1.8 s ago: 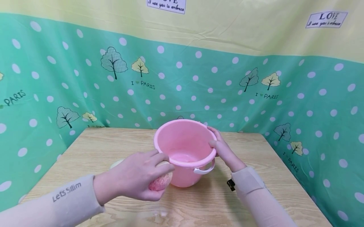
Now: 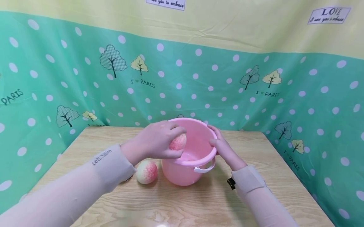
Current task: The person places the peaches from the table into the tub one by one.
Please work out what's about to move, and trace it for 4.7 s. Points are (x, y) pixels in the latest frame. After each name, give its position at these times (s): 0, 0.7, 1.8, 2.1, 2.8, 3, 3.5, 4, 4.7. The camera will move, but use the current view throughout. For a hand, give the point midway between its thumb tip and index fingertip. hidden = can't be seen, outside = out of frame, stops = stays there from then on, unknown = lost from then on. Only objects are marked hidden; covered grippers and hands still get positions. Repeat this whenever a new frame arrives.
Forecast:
pink and cream peach: (176, 141) (182, 141) (188, 136) (187, 136) (188, 135) (187, 136) (187, 137) (188, 139) (175, 155)
left hand: (181, 143) (186, 143) (191, 138) (190, 137) (191, 137) (191, 138) (191, 139) (192, 138) (192, 136)

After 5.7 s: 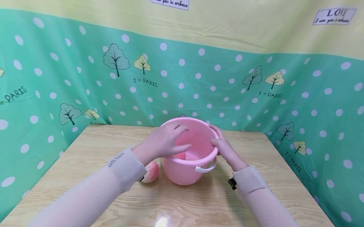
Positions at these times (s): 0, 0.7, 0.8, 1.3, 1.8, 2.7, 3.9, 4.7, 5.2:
left hand: (187, 139) (179, 138) (178, 138) (172, 139) (167, 141) (158, 146) (150, 154) (150, 159) (152, 164)

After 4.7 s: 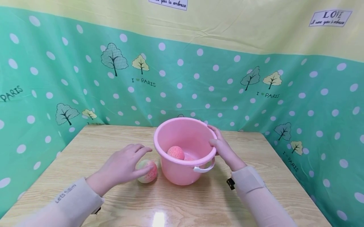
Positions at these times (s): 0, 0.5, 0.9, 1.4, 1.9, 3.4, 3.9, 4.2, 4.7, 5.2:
left hand: (149, 160) (150, 164) (151, 166) (150, 166) (150, 167) (152, 168) (154, 169) stops

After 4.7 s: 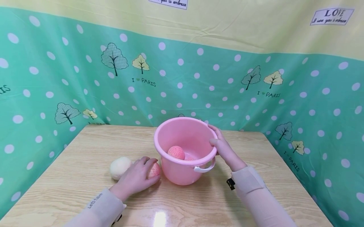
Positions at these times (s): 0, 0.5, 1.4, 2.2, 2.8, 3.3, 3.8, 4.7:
pink and cream peach: (151, 171) (151, 171) (149, 170) (146, 168) (144, 166) (142, 165) (141, 162) (139, 160)
left hand: (156, 170) (156, 170) (153, 168) (150, 167) (148, 165) (146, 163) (144, 161) (142, 159)

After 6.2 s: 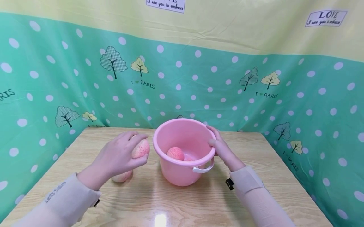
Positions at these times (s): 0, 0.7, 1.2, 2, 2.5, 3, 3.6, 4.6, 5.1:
pink and cream peach: (140, 149) (145, 141) (153, 135) (162, 133) (168, 134) (173, 134) (179, 137) (188, 138) (188, 138)
left hand: (143, 146) (149, 139) (157, 133) (166, 132) (172, 133) (176, 134) (183, 136) (192, 138) (192, 139)

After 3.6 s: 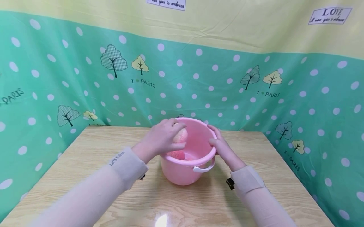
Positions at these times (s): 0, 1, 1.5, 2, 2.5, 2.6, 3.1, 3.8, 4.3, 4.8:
pink and cream peach: (179, 136) (188, 137) (189, 138) (182, 146) (176, 154) (176, 154) hidden hidden hidden hidden
left hand: (183, 135) (193, 137) (193, 139) (190, 134) (184, 133) (182, 132) (176, 131) (169, 129) (161, 128) (152, 129)

